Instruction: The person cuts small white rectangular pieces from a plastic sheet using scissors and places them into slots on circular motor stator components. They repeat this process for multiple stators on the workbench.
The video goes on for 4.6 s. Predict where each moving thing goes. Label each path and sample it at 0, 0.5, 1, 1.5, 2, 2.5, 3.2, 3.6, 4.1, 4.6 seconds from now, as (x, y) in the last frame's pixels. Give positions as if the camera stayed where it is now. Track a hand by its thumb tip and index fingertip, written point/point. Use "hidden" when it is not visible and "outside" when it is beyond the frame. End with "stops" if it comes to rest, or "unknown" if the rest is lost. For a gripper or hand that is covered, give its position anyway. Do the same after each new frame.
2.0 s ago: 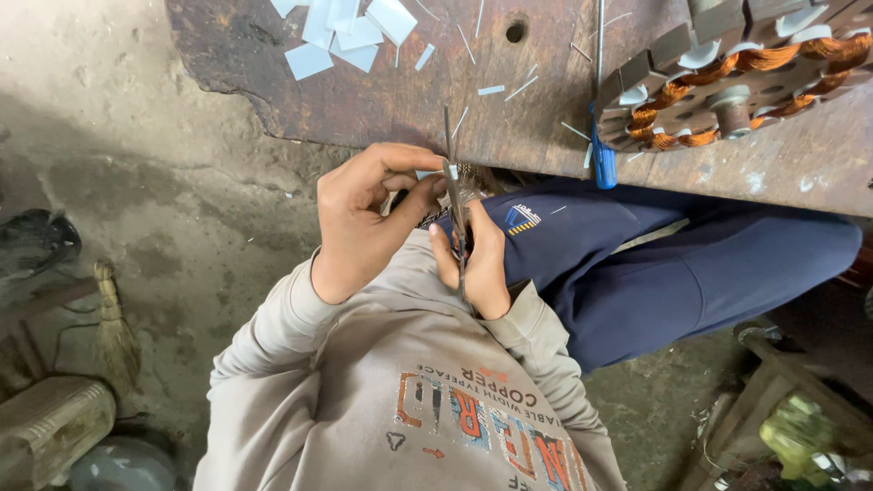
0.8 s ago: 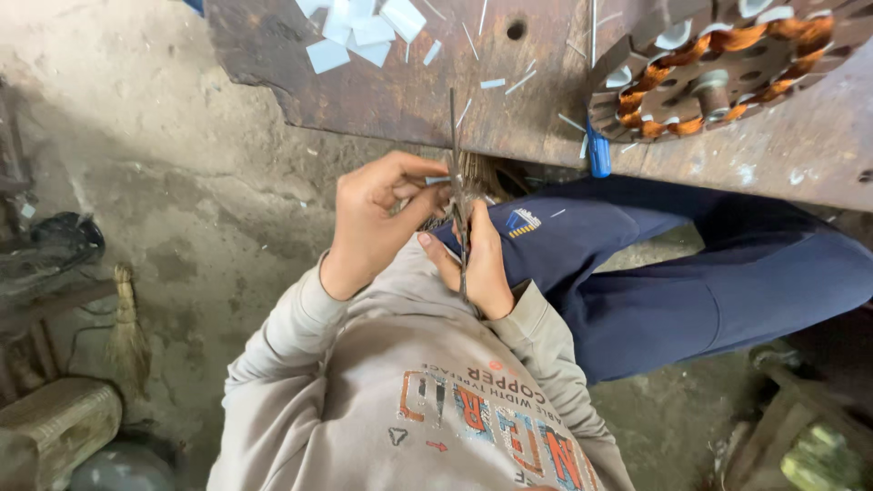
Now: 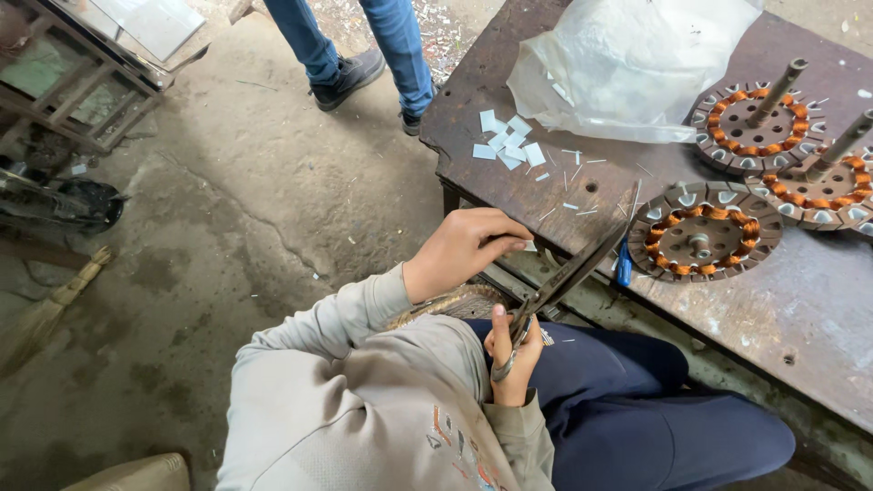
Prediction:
large metal scissors: (532, 306) (509, 308) (501, 300) (501, 309) (495, 325) (489, 331) (491, 337) (489, 337) stops
small white plastic piece: (528, 245) (534, 238) (537, 205) (558, 212) (557, 238) (549, 261) (550, 263) (554, 258) (557, 246) (549, 239)
left hand: (518, 245)/(526, 234) (523, 240)/(521, 231) (531, 208)/(533, 202) (564, 207)/(577, 185) (549, 239)/(564, 224) (542, 259)/(551, 243) (542, 263)/(555, 244) (549, 259)/(566, 230) (550, 246)/(554, 231) (548, 247)/(551, 224)
right hand: (496, 308)/(503, 322) (478, 305)/(489, 322) (466, 307)/(482, 323) (466, 325)/(476, 331) (454, 343)/(463, 349) (453, 341)/(469, 356) (456, 342)/(471, 355) (463, 336)/(466, 348) (458, 334)/(461, 336) (456, 340)/(462, 344)

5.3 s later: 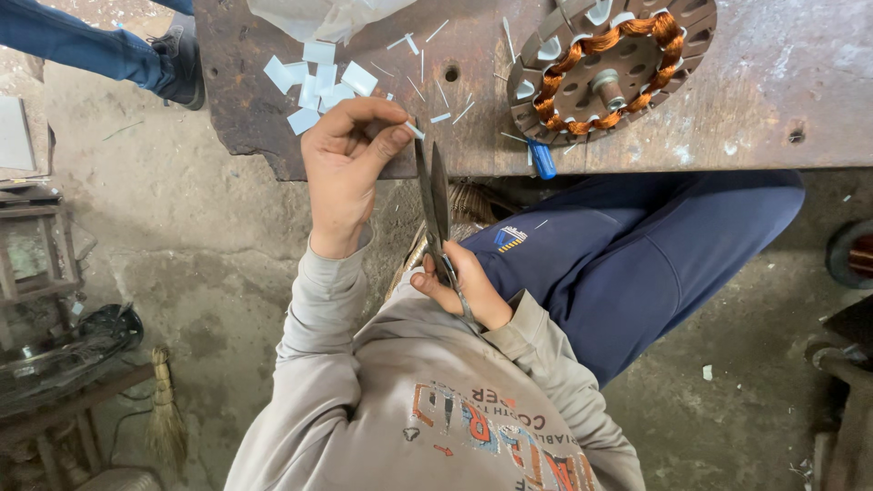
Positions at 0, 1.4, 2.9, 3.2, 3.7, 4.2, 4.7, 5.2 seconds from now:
large metal scissors: (438, 248) (442, 245) (508, 340) (482, 337) stops
small white plastic piece: (413, 131) (416, 139) (354, 134) (432, 206) (453, 201) (460, 209) (459, 228) (525, 172)
left hand: (407, 133)/(397, 109) (412, 142)/(407, 123) (345, 153)/(337, 137) (414, 216)/(418, 193) (438, 214)/(444, 195) (455, 215)/(454, 212) (459, 225)/(442, 222) (509, 160)/(510, 150)
right hand: (411, 279)/(427, 270) (410, 272)/(438, 270) (546, 334)/(557, 338) (488, 242)/(499, 219) (460, 217)/(465, 194) (466, 210)/(468, 200) (461, 238)/(463, 222) (536, 185)/(552, 159)

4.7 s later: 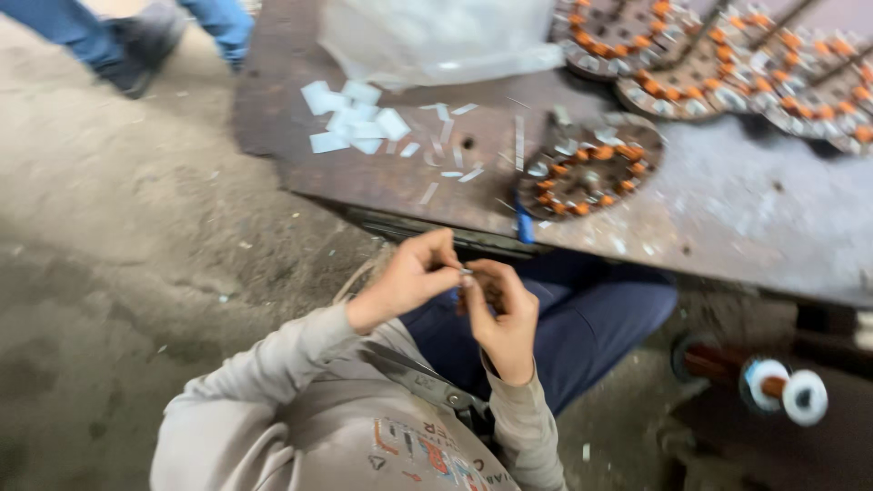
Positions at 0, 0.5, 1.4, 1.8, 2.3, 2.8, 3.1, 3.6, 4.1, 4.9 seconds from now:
large metal scissors: (453, 398) (453, 398) (453, 398) (453, 398) (453, 398) (453, 398) (453, 398) (453, 398) (453, 398) (479, 388)
copper-wound motor stator: (591, 170) (591, 170) (586, 166) (593, 164) (586, 153) (585, 158) (584, 158) (582, 158) (589, 163) (613, 157)
small white plastic piece: (465, 274) (547, 234) (648, 115) (640, 121) (629, 122) (623, 121) hidden hidden hidden hidden
small white plastic piece: (318, 97) (318, 97) (318, 97) (318, 97) (318, 97) (318, 97) (318, 97) (318, 97) (318, 97) (332, 109)
left hand: (462, 272)/(448, 268) (531, 224)/(533, 217) (608, 99)/(603, 121) (605, 106)/(614, 104) (610, 129)/(609, 101) (608, 128)/(607, 103) (612, 127)/(609, 103) (613, 134)/(614, 103) (619, 133)/(621, 108) (380, 84)/(370, 68)
right hand: (468, 282)/(473, 269) (559, 243)/(576, 227) (652, 119)/(666, 120) (635, 119)/(670, 105) (635, 133)/(626, 95) (631, 126)/(626, 95) (631, 119)/(627, 90) (635, 143)/(623, 119) (636, 123)/(662, 107) (495, 413)/(505, 390)

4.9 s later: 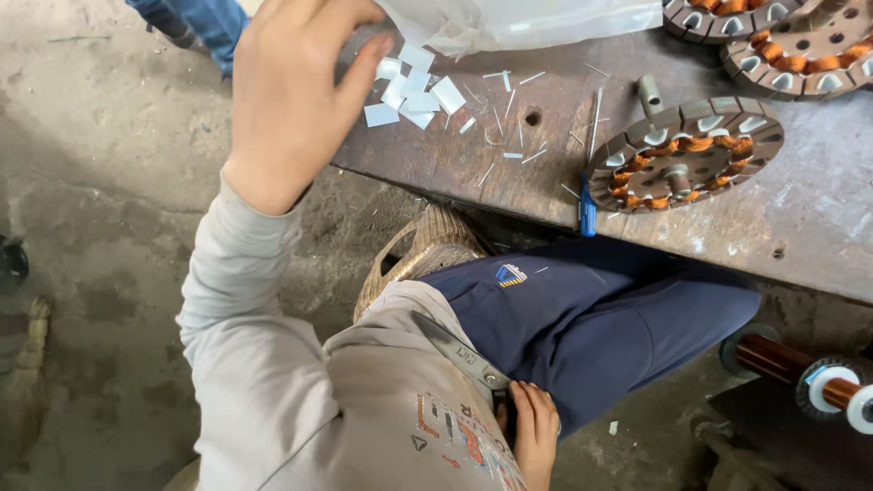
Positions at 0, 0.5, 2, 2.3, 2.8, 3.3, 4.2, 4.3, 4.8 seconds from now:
large metal scissors: (488, 378) (494, 397) (456, 249) (459, 243) (461, 254) (456, 258) (447, 262) (445, 258) (457, 260)
small white plastic piece: (341, 80) (347, 82) (460, 217) (452, 221) (438, 221) (429, 174) (446, 175) (443, 175) (419, 155)
left hand: (390, 56)/(378, 35) (356, 98)/(353, 73) (444, 212)/(454, 200) (445, 218)/(453, 206) (448, 227)/(453, 202) (439, 183)/(438, 164) (445, 181)/(444, 158) (445, 182)/(443, 159) (431, 168)/(430, 146)
right hand: (503, 403)/(515, 383) (524, 436)/(529, 424) (421, 262)/(448, 235) (432, 253)/(449, 236) (427, 261)/(442, 253) (424, 281)/(444, 278) (422, 283)/(443, 291) (423, 282)/(441, 290) (421, 283)/(440, 283)

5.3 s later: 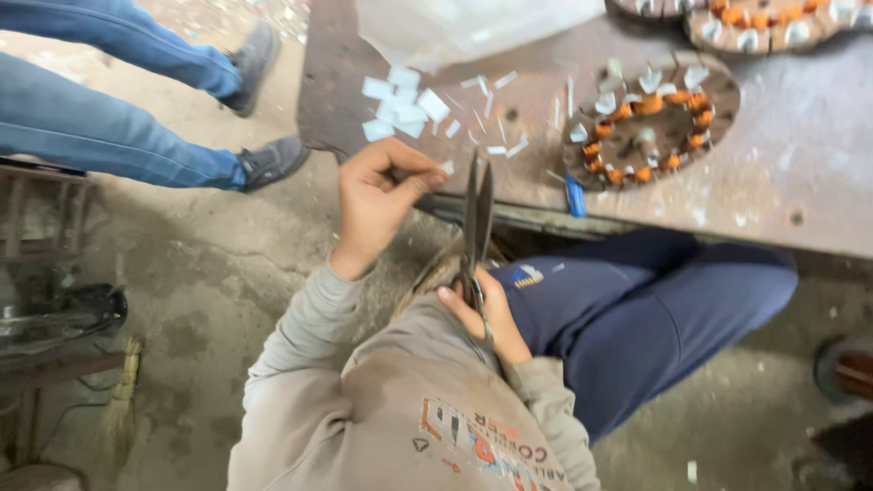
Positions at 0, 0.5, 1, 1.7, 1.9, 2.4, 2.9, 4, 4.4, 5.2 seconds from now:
large metal scissors: (472, 270) (451, 251) (448, 256) (461, 260) (458, 259) (450, 259) (477, 372) (507, 388) stops
small white plastic piece: (445, 169) (402, 135) (406, 137) (440, 171) (438, 170) (428, 162) (369, 153) (397, 164) (403, 172) (409, 183)
left hand: (436, 173)/(428, 167) (394, 147)/(386, 135) (414, 148)/(417, 118) (434, 170)/(439, 145) (433, 171)/(438, 145) (424, 161)/(427, 130) (379, 164)/(378, 138) (389, 173)/(387, 142) (392, 177)/(391, 153) (402, 175)/(385, 169)
right hand: (441, 291)/(455, 290) (426, 280)/(440, 284) (429, 290)/(440, 287) (433, 283)/(456, 285) (430, 281)/(455, 286) (423, 288)/(436, 285) (508, 366)/(530, 350) (404, 185)/(406, 161) (414, 173)/(412, 157) (417, 213)/(403, 176)

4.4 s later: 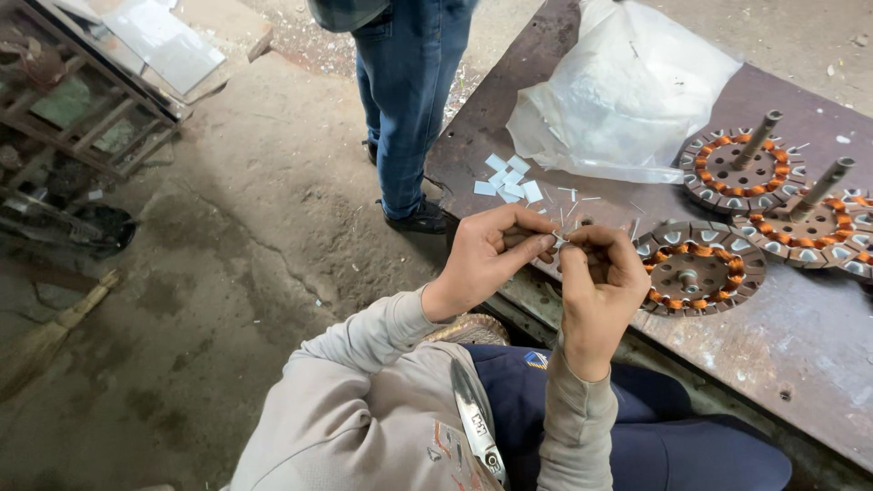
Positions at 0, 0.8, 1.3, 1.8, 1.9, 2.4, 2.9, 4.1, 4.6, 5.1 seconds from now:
copper-wound motor stator: (693, 271) (693, 271) (693, 271) (703, 314) (707, 316) (710, 320) (705, 324) (705, 338) (730, 308) (727, 315)
small white plastic piece: (558, 240) (554, 250) (761, 299) (765, 314) (764, 318) (758, 337) (737, 340) (736, 347) (753, 310) hidden
left hand: (546, 240)/(552, 225) (540, 244)/(530, 234) (684, 261)/(707, 225) (717, 314)/(770, 293) (715, 317)/(772, 297) (719, 338)/(765, 309) (722, 337)/(751, 313) (710, 347)/(746, 324) (742, 303)/(756, 280) (731, 261)/(717, 262)
right hand: (570, 244)/(575, 233) (560, 270)/(571, 240) (755, 296)/(770, 300) (766, 315)/(774, 321) (764, 320)/(778, 327) (743, 346)/(795, 339) (725, 344)/(776, 345) (715, 354)/(741, 361) (757, 324)/(779, 327) (737, 292)/(785, 293)

